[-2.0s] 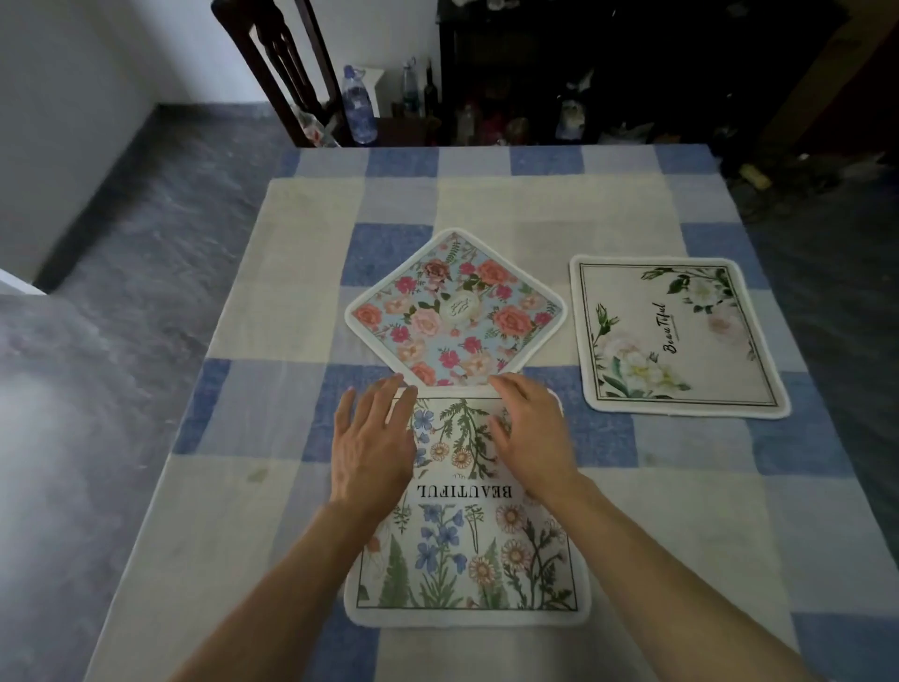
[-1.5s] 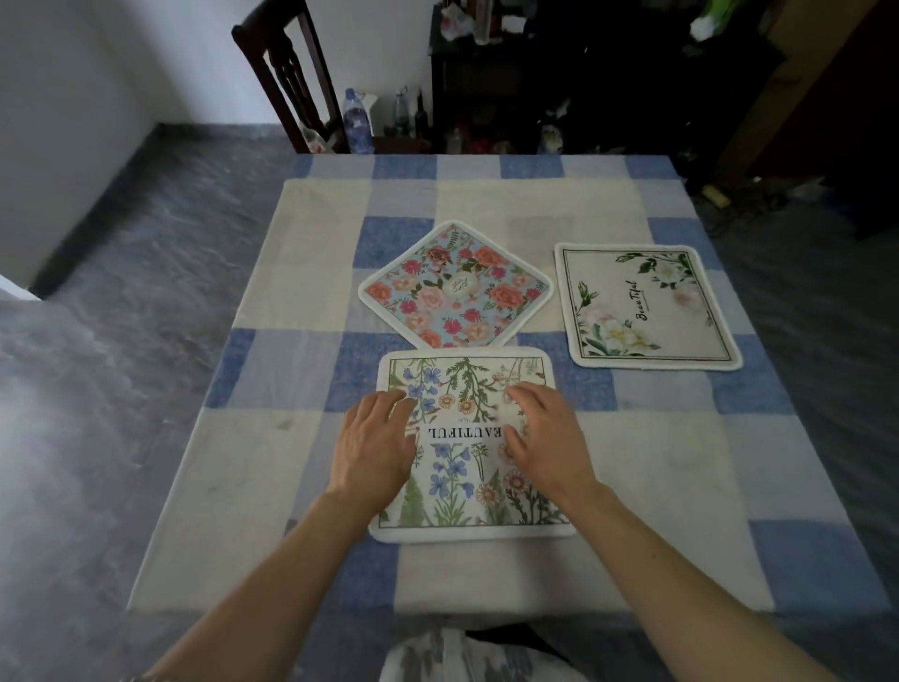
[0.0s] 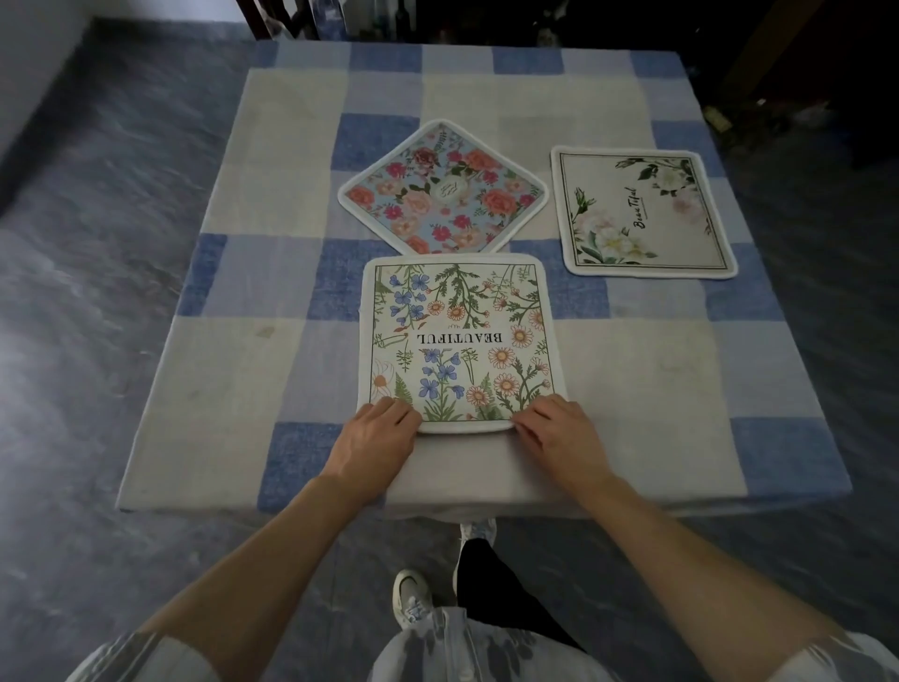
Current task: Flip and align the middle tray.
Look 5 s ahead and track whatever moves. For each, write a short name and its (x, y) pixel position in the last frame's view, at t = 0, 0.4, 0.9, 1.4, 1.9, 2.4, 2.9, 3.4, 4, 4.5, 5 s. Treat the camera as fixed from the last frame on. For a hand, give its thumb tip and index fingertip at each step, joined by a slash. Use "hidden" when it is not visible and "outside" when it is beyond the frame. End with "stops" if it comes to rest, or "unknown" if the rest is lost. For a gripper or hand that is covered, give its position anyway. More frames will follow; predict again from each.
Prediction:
white wildflower tray mat with BEAUTIFUL in capitals: (459, 339) (461, 364) (460, 387) (461, 369) (462, 375) stops
left hand: (405, 432)/(405, 435) (398, 465)/(398, 467) (397, 502)/(397, 501) (398, 484)/(401, 474) (402, 496)/(403, 489) (414, 494)/(406, 457) (414, 489)/(406, 454) (406, 488)/(398, 453) (403, 488)/(397, 451) (410, 486)/(402, 451) (395, 446)/(377, 410)
right hand: (520, 431)/(520, 424) (518, 463)/(517, 460) (516, 498)/(517, 491) (516, 476)/(519, 473) (518, 483)/(521, 481) (515, 493)/(518, 457) (515, 488)/(522, 448) (515, 488)/(519, 454) (516, 491)/(521, 459) (520, 489)/(523, 455) (506, 465)/(518, 416)

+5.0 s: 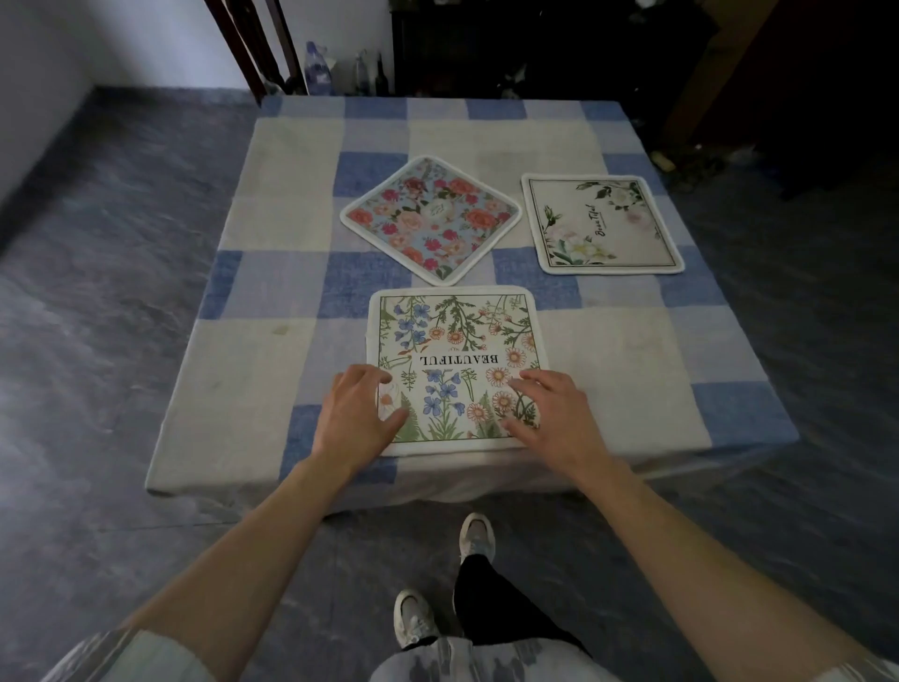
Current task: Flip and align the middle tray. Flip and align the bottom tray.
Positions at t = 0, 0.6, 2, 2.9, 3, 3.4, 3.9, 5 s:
left hand: (406, 409)/(389, 379) (369, 288)/(363, 282) (70, 192)/(91, 185) (127, 78)/(135, 79) (149, 46)/(157, 48) (269, 65)/(274, 69) (347, 68)/(347, 72) (445, 170)/(457, 165)
right hand: (503, 419)/(511, 379) (457, 307)/(477, 265) (168, 264)/(215, 232) (209, 143)/(227, 129) (229, 122)/(252, 109) (295, 114)/(321, 112) (317, 113)/(339, 111) (460, 216)/(491, 221)

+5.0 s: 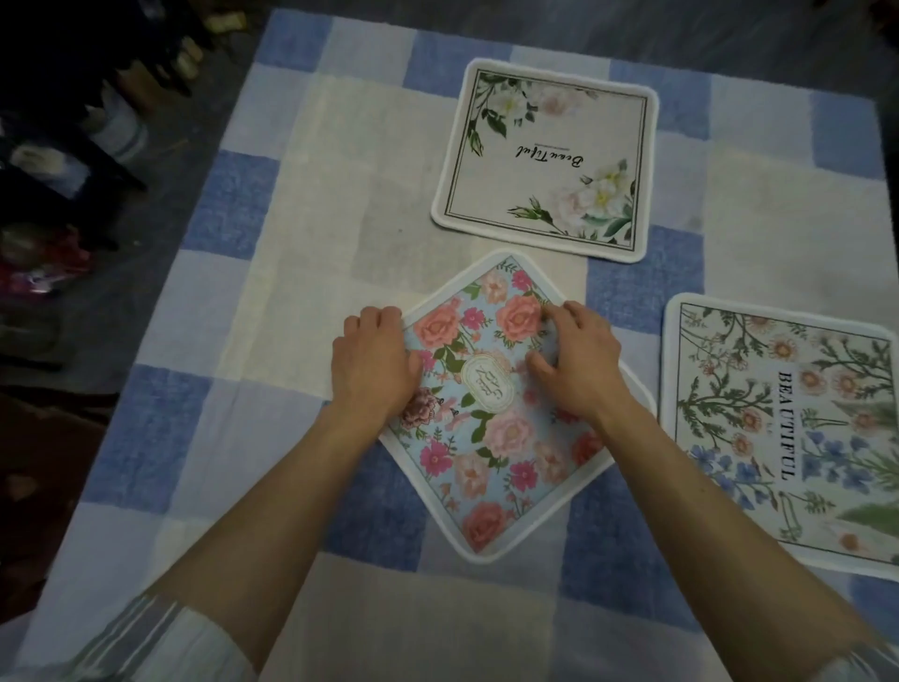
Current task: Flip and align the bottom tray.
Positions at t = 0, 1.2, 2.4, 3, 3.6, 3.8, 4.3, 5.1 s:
light blue tray mat with pink roses: (487, 382) (466, 465) outside (438, 670) (450, 603) (451, 606) (447, 594) (425, 578)
left hand: (413, 347)/(397, 322) (324, 382)/(329, 378) outside (346, 561)/(354, 567) (404, 526)/(408, 499) (447, 545)/(457, 530) (550, 578)/(585, 571) (505, 497)/(517, 501)
right hand: (531, 352)/(547, 306) (649, 404)/(644, 395) outside (613, 674)/(613, 671) (563, 599)/(578, 579) (571, 618)/(589, 607) outside (592, 638)/(588, 627)

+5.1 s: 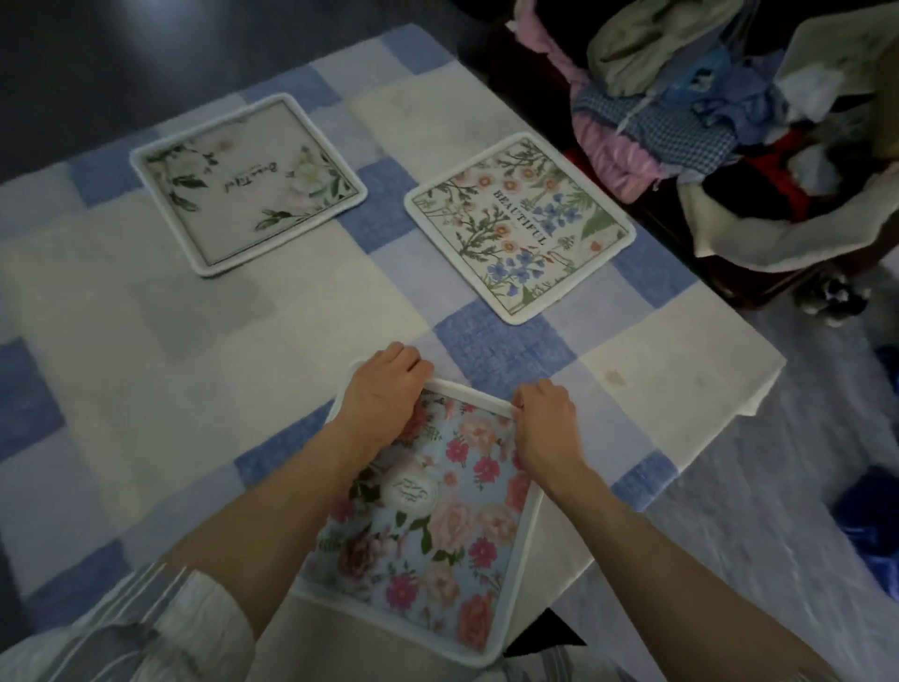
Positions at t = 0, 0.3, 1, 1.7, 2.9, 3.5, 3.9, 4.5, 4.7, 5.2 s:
light blue tray mat with pink roses: (413, 491) (375, 496) (356, 504) (358, 507) (358, 500) (371, 455) (368, 460) (365, 472) stops
left hand: (408, 389)/(417, 383) (312, 410)/(322, 400) (279, 478)/(284, 459) (390, 442)/(422, 419) (372, 393)/(383, 382) (312, 379)/(318, 361) (316, 407)/(307, 357) (307, 515)/(305, 465) (336, 576)/(331, 534) (341, 588)/(341, 558)
right hand: (526, 413)/(519, 410) (442, 368)/(435, 372) (384, 398)/(377, 388) (477, 480)/(499, 462) (477, 434)/(474, 426) (427, 345)/(413, 335) (404, 341)/(399, 331) (417, 473)/(411, 450) (421, 553)/(415, 521) (437, 569)/(440, 559)

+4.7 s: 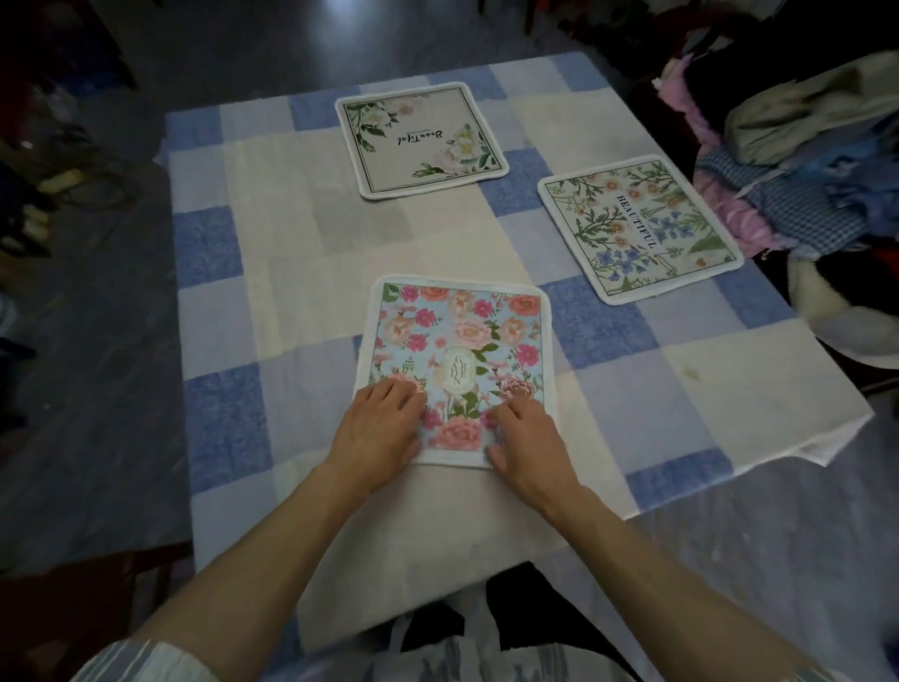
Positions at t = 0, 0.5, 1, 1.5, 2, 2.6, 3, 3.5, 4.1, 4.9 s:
light blue tray mat with pink roses: (458, 368) (457, 370) (487, 364) (538, 380) (550, 424) (544, 423) (543, 423) (538, 418) stops
left hand: (417, 438)/(421, 405) (416, 451)/(419, 433) (468, 451)/(477, 441) (532, 472)/(535, 457) (544, 543)/(553, 522) (532, 554)/(510, 514) (521, 555)/(507, 520) (499, 538)/(488, 512) (513, 531)/(504, 510) (516, 532)/(505, 508)
right hand: (487, 447)/(488, 421) (498, 464)/(502, 458) (556, 426)/(558, 424) (612, 436)/(612, 432) (630, 488)/(628, 484) (644, 495)/(636, 451) (640, 490)/(628, 453) (634, 492)/(624, 456) (640, 475)/(630, 446) (636, 487)/(625, 453)

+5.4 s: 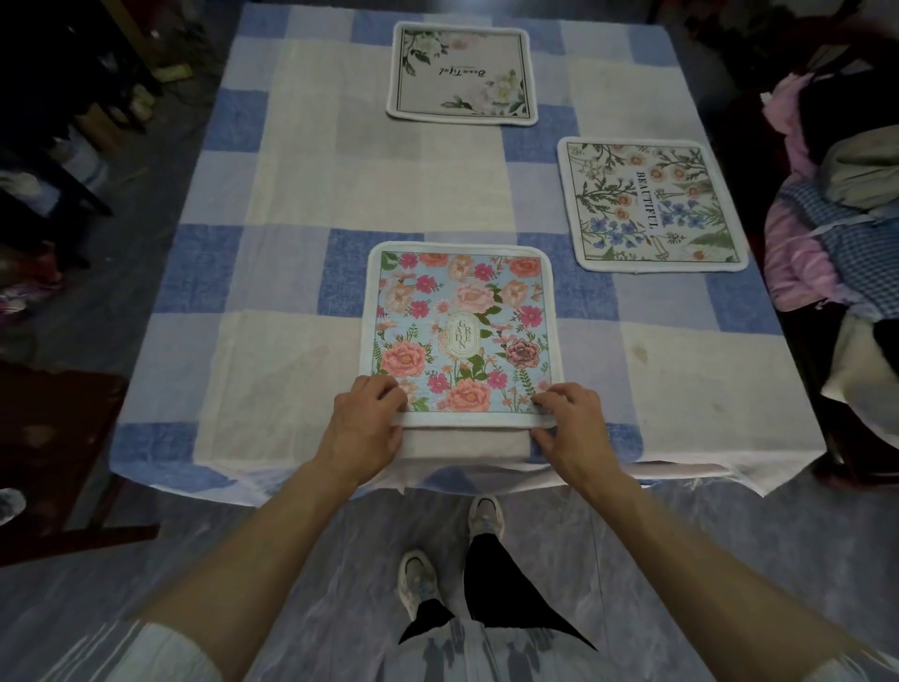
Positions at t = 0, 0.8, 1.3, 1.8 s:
left hand: (402, 430)/(401, 407) (412, 431)/(409, 403) (414, 432)/(407, 405) (423, 418)/(408, 393)
right hand: (533, 432)/(537, 400) (515, 432)/(522, 395) (523, 428)/(525, 397) (519, 431)/(531, 382)

